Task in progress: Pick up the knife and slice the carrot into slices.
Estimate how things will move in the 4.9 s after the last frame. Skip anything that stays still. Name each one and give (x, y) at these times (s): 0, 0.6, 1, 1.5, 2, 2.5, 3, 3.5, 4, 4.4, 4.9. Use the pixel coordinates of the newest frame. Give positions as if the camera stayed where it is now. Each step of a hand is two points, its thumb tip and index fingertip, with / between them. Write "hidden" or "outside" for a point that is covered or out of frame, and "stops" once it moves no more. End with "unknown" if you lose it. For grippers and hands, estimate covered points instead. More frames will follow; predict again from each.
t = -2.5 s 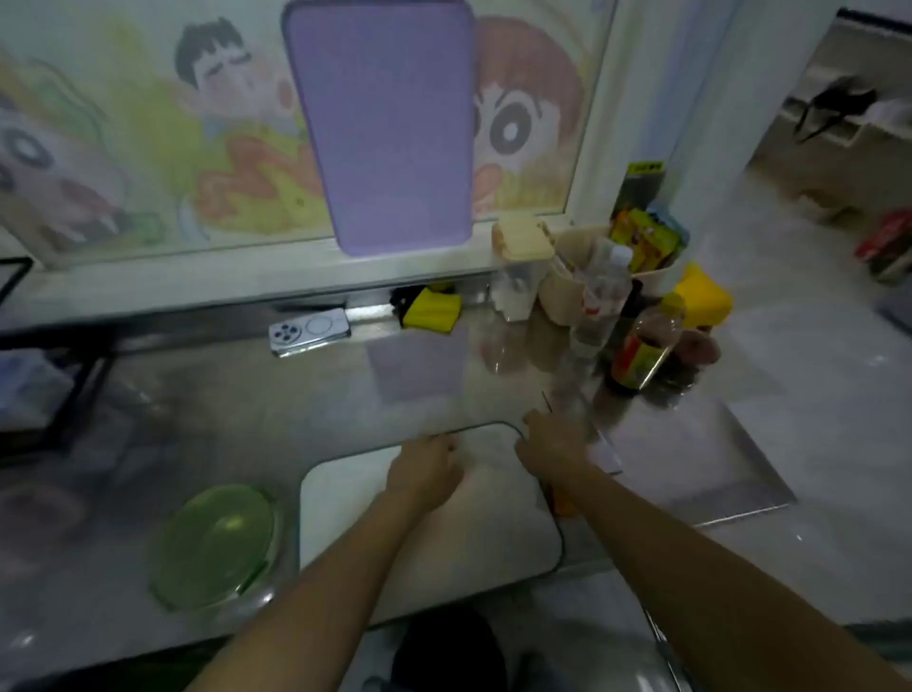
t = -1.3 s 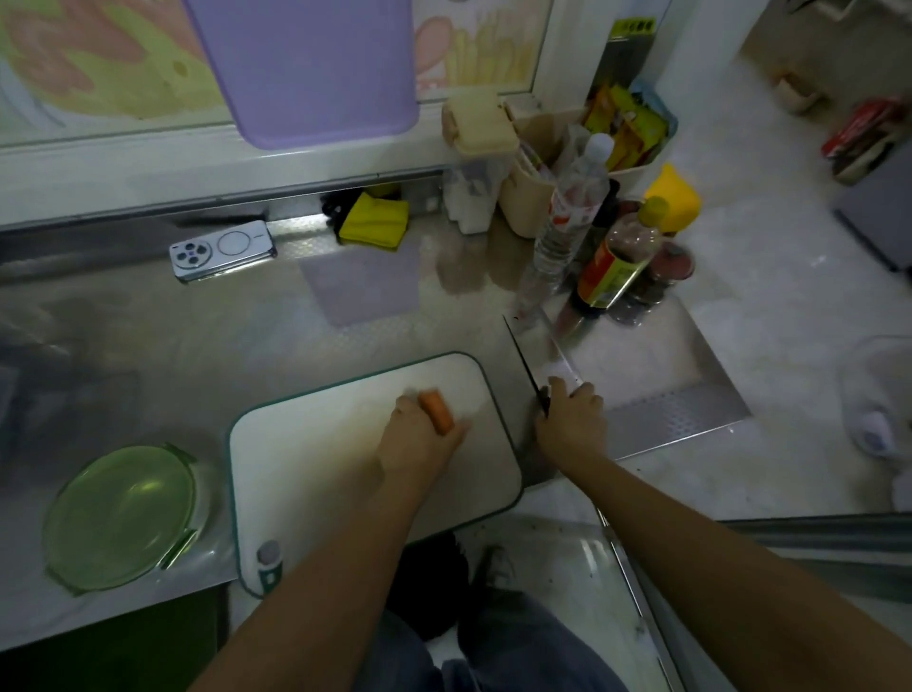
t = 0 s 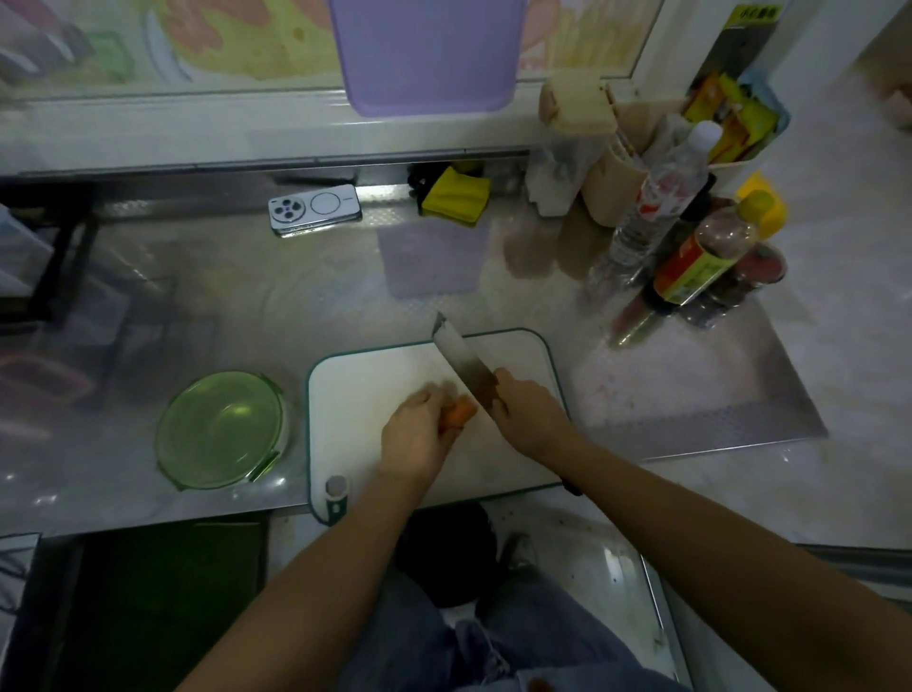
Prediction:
kitchen knife with black handle: (480, 382) (490, 401) (475, 399) (475, 391) (475, 398) (473, 384) (475, 399) (477, 403) (470, 391) (478, 398) (474, 403)
right hand: (495, 396)/(496, 386) (506, 421)/(502, 394) (497, 422)/(489, 398) (493, 411)/(490, 389) (498, 427)/(488, 400) (489, 405)/(487, 389) (496, 425)/(484, 393) (501, 428)/(489, 397) (487, 413)/(484, 398) (495, 419)/(491, 398) (493, 432)/(487, 398)

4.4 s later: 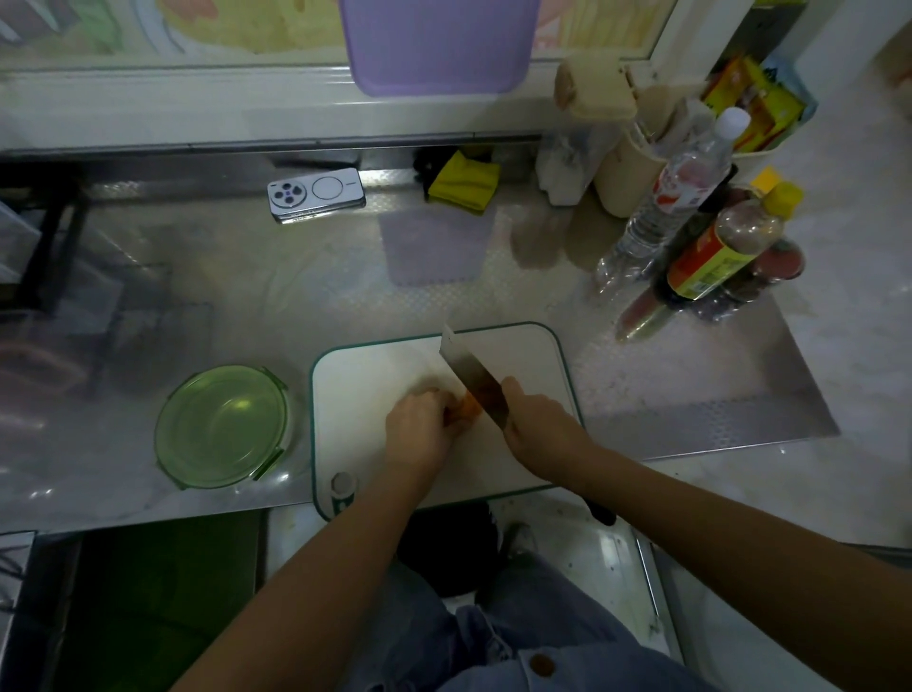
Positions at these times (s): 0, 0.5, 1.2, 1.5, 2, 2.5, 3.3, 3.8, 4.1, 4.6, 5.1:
right hand: (507, 417)/(502, 396) (503, 430)/(497, 395) (515, 428)/(509, 403) (504, 431)/(490, 376) (505, 412)/(502, 393) (507, 428)/(501, 395) (505, 405)/(503, 387) (508, 428)/(498, 387) (488, 416)/(481, 368) (503, 413)/(498, 392) (494, 417)/(488, 378)

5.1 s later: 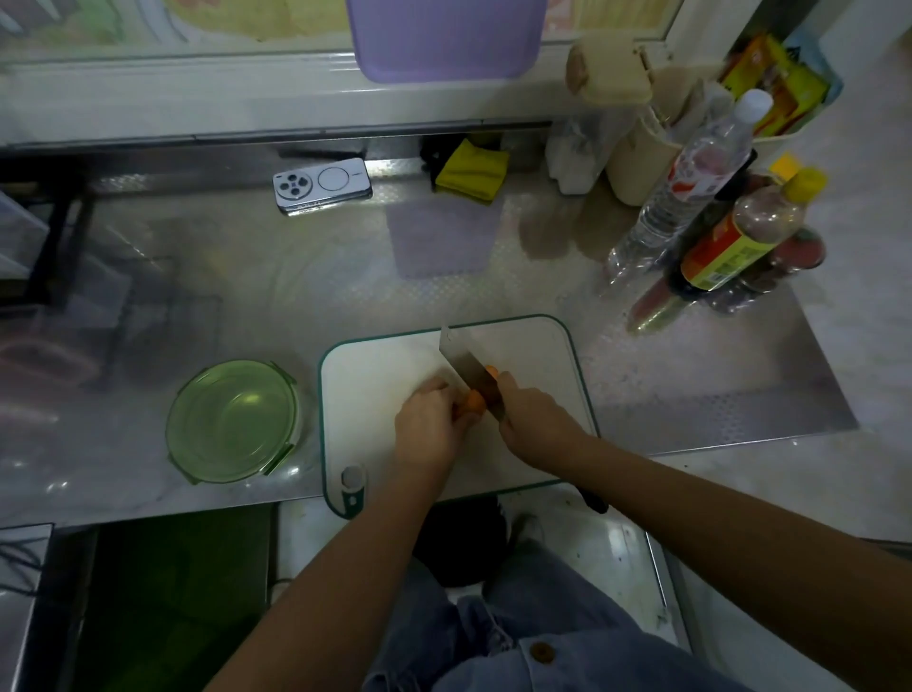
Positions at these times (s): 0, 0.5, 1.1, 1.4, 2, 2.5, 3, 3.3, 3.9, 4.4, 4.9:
kitchen knife with black handle: (487, 388) (487, 375) (487, 393) (479, 390) (490, 392) (477, 389) (485, 380) (507, 398) (497, 402) (476, 390) (484, 388)
left hand: (476, 409)/(462, 404) (478, 409)/(457, 409) (474, 405)/(457, 409) (475, 408)/(458, 408) (466, 416)/(448, 420) (468, 413)/(451, 421) (469, 416)/(449, 424) (469, 416)/(450, 421) (468, 415)/(452, 417) (466, 416)/(452, 419) (469, 415)/(455, 411)
right hand: (503, 411)/(497, 371) (504, 396)/(502, 379) (507, 417)/(496, 367) (490, 409)/(488, 371) (505, 410)/(500, 374) (495, 411)/(485, 383) (503, 402)/(502, 381) (523, 417)/(520, 392) (512, 424)/(509, 386) (491, 410)/(488, 378) (500, 406)/(496, 377)

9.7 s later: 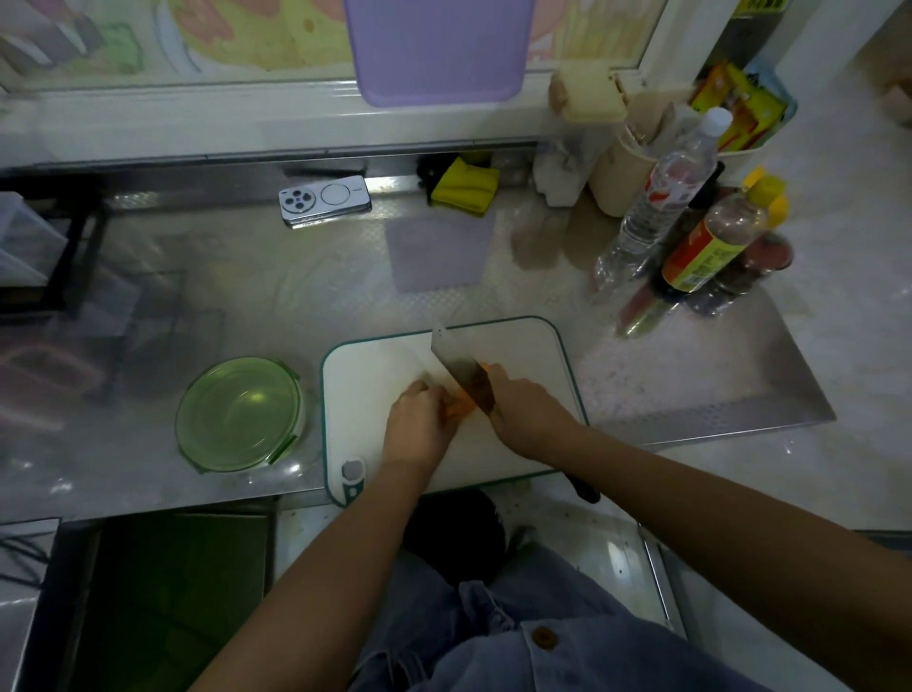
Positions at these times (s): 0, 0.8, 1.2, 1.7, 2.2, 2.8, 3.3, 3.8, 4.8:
kitchen knife with black handle: (477, 385) (466, 385) (467, 384) (462, 382) (493, 365) (475, 364) (471, 387) (486, 357) (494, 377)
left hand: (457, 412)/(445, 410) (455, 406)/(446, 409) (454, 405)/(443, 408) (453, 405)/(446, 405) (449, 408)/(429, 404) (458, 345)/(468, 386) (433, 361)/(452, 382) (469, 374)/(448, 375) (474, 405)/(455, 389)
right hand: (492, 402)/(487, 371) (485, 407)/(467, 375) (485, 402)/(472, 366) (481, 406)/(472, 380) (504, 376)/(506, 367) (501, 399)/(481, 355) (500, 376)/(485, 360) (498, 378)/(504, 380) (506, 395)/(511, 389)

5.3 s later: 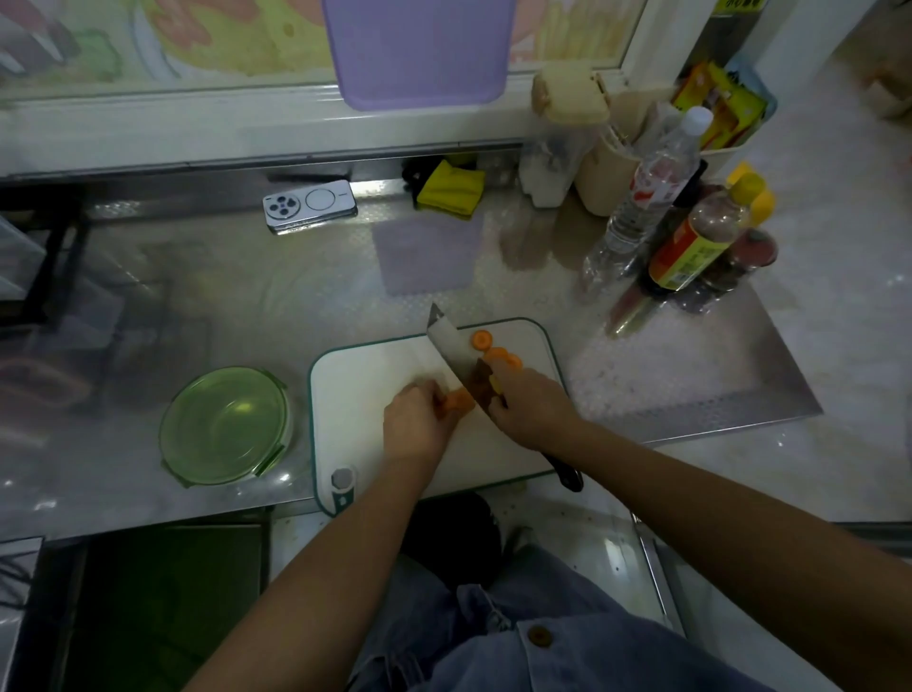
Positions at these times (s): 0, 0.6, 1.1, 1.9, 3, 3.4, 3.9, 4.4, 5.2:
kitchen knife with black handle: (475, 374) (474, 386) (463, 384) (475, 379) (469, 369) (477, 384) (467, 389) (471, 372) (472, 394)
right hand: (492, 391)/(487, 361) (487, 411)/(487, 391) (480, 417)/(478, 401) (492, 397)/(491, 381) (483, 387)/(483, 364) (488, 403)/(489, 372) (483, 413)/(475, 375) (486, 391)/(486, 367) (489, 425)/(480, 372)

